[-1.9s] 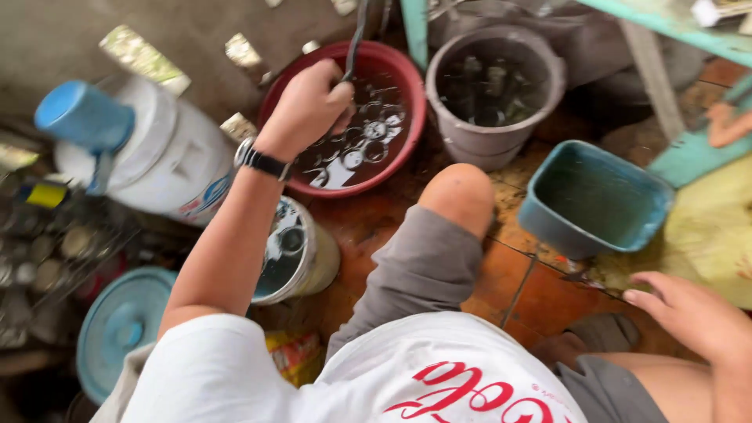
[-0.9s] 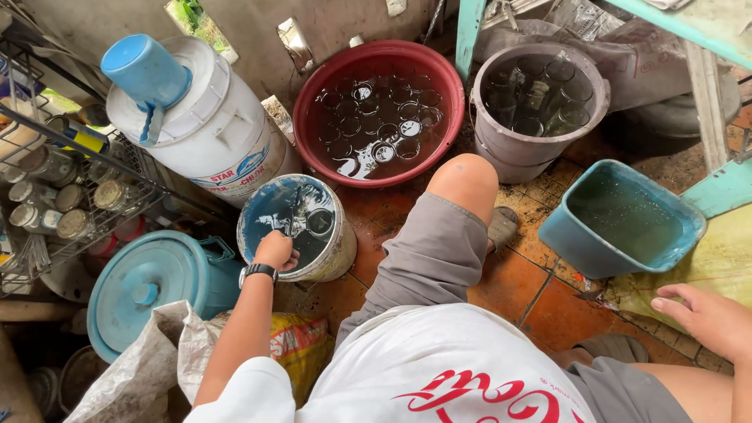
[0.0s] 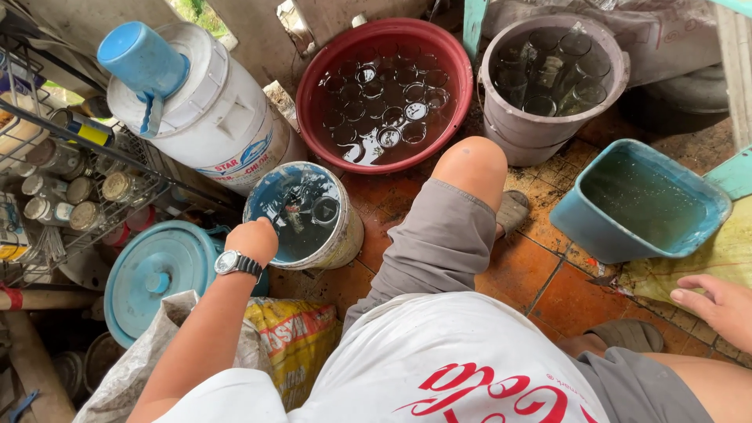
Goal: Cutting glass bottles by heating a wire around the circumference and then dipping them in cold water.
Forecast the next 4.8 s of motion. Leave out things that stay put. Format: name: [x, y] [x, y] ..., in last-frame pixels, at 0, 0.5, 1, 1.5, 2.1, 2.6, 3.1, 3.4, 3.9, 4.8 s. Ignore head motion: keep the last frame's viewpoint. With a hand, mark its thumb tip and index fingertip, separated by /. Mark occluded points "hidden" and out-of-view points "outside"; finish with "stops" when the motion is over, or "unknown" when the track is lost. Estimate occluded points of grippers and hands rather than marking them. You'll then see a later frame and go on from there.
dark twisted metal wire rod: [280, 213] [270, 241] [259, 210] [270, 204] [280, 206] [293, 213] [265, 229] [271, 206] [276, 208] [278, 227]
left hand: [260, 237]/[259, 234] [248, 259]/[251, 260] [213, 229]/[220, 236] [236, 216]/[244, 212] [257, 224]/[266, 230] [266, 229]/[269, 237] [231, 234]/[233, 246] [244, 221]/[249, 225] [244, 222]/[252, 227] [253, 239]/[259, 236]

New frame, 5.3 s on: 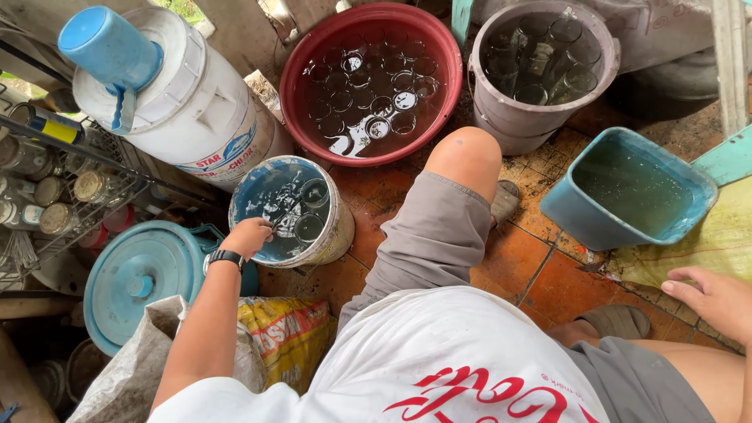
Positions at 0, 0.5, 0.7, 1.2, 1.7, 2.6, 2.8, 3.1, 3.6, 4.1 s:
dark twisted metal wire rod: [282, 216] [281, 224] [282, 221] [280, 212] [279, 206] [285, 204] [286, 206] [284, 209] [287, 201] [280, 196]
left hand: [264, 234]/[273, 238] [262, 238]/[270, 239] [266, 237]/[271, 233] [267, 226]/[271, 225] [262, 222]/[265, 222] [257, 220]/[260, 218] [260, 224]/[263, 221] [257, 226]/[260, 221] [265, 223]/[269, 219] [260, 212]/[260, 220]

